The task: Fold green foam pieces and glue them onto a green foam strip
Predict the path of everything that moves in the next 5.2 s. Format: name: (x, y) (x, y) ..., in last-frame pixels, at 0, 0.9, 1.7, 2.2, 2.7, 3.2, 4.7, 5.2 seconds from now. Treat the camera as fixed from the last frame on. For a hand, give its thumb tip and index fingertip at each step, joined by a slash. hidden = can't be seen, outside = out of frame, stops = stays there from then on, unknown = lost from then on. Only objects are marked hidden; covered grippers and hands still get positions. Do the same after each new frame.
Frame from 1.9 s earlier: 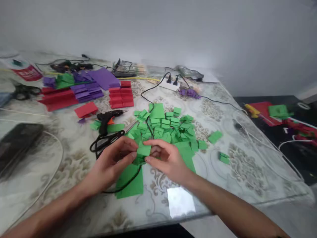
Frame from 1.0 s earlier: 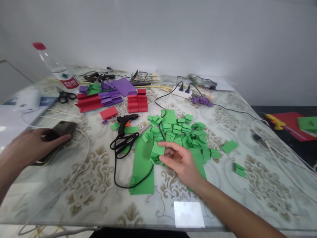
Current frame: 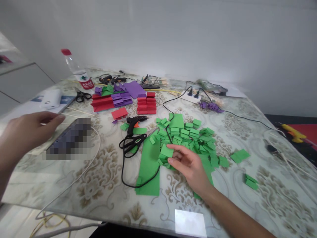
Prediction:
folded green foam piece: (166, 152) (167, 151) (166, 153) (166, 154) (166, 155) (166, 156) (175, 143) (178, 141)
black hot glue gun: (134, 122) (134, 122) (134, 122) (134, 122) (134, 122) (134, 122) (129, 112) (135, 126)
left hand: (63, 116)/(56, 119) (164, 155)/(168, 146) (162, 156)/(163, 151) (162, 156)/(163, 151) (162, 158)/(163, 151) (163, 158)/(163, 152) (128, 119)/(123, 118) (144, 134)/(140, 140)
right hand: (168, 158)/(166, 147) (169, 156)/(166, 148) (168, 159)/(165, 147) (167, 159)/(165, 148) (168, 159)/(165, 148) (170, 154)/(165, 149) (180, 141)/(178, 140) (184, 138)/(181, 137)

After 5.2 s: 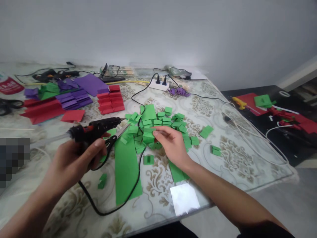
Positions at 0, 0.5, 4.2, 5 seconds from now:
folded green foam piece: (149, 136) (148, 137) (145, 143) (140, 146)
black hot glue gun: (93, 132) (107, 146) (75, 124) (84, 131)
left hand: (105, 139)/(105, 147) (113, 158)/(110, 159) (85, 123)/(85, 138) (103, 134)/(102, 139)
right hand: (153, 132)/(151, 131) (154, 133)/(151, 132) (155, 133)/(147, 136) (146, 147)/(143, 141)

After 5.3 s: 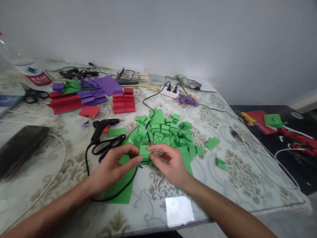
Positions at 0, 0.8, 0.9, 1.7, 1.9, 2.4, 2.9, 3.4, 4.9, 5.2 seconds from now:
folded green foam piece: (145, 153) (145, 155) (145, 155) (145, 157) (145, 157) (146, 159) (144, 156) (143, 156) (138, 157) (136, 161)
left hand: (141, 156)/(139, 159) (143, 159)/(135, 167) (143, 160)/(134, 167) (142, 159)/(137, 168) (143, 160)/(137, 168) (145, 162)/(141, 166) (142, 157)/(137, 163) (143, 160)/(136, 167) (143, 162)/(136, 167) (144, 166)/(141, 168)
right hand: (150, 156)/(147, 151) (145, 160)/(148, 150) (145, 161)/(148, 150) (143, 161)/(149, 161) (143, 161)/(149, 162) (145, 156)/(148, 161) (142, 161)/(152, 166) (143, 160)/(154, 165) (143, 161)/(146, 154) (143, 161)/(146, 154)

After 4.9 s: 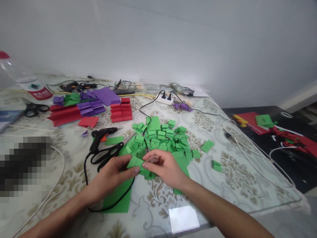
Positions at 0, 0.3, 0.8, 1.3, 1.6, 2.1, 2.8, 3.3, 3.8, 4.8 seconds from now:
folded green foam piece: (136, 163) (134, 167) (134, 164) (136, 165) (138, 165) (138, 166) (138, 168) (138, 168) (140, 164) (144, 162)
left hand: (141, 168)/(134, 174) (141, 172)/(139, 174) (140, 165)/(137, 171) (141, 169)/(132, 177) (140, 170)/(132, 179) (140, 170)/(132, 180) (141, 173)/(130, 181) (141, 174)/(130, 181) (141, 170)/(129, 181) (139, 168)/(130, 177)
right hand: (141, 167)/(144, 161) (140, 167)/(143, 160) (139, 169)/(144, 164) (142, 167)/(145, 159) (141, 167)/(144, 159) (139, 168)/(150, 169) (140, 168)/(143, 170) (141, 167)/(144, 170) (143, 161)/(147, 164) (143, 163)/(143, 158)

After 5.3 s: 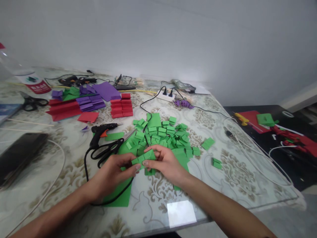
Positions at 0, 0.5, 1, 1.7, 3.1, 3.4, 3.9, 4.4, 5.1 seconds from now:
folded green foam piece: (144, 158) (144, 159) (143, 153) (140, 150) (141, 151) (141, 152) (141, 154) stops
left hand: (139, 165)/(132, 173) (139, 164)/(134, 171) (139, 161)/(134, 169) (139, 160)/(137, 169) (139, 161)/(134, 167) (139, 162)/(134, 168) (140, 163)/(132, 170) (142, 164)/(135, 169) (142, 167)/(134, 174)
right hand: (142, 163)/(144, 153) (141, 164)/(144, 154) (141, 165)/(149, 150) (143, 162)/(151, 148) (142, 160)/(150, 155) (141, 164)/(150, 151) (140, 163)/(146, 162) stops

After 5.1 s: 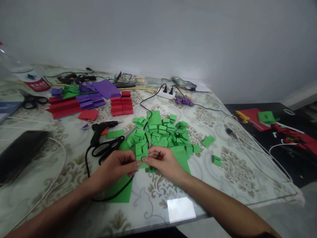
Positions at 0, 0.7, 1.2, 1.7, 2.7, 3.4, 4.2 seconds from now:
folded green foam piece: (142, 153) (144, 159) (144, 159) (138, 164) (161, 135) (159, 133) (150, 140)
left hand: (142, 164)/(134, 171) (141, 166)/(135, 170) (140, 162)/(139, 164) (138, 157)/(138, 151) (136, 155)/(141, 143) (130, 148)/(133, 145) (131, 150)/(134, 149)
right hand: (140, 163)/(147, 157) (144, 155)/(148, 153) (145, 156)/(145, 150) (138, 176)/(142, 165) (163, 134)/(169, 133) (161, 134)/(166, 130) (154, 142)/(155, 138)

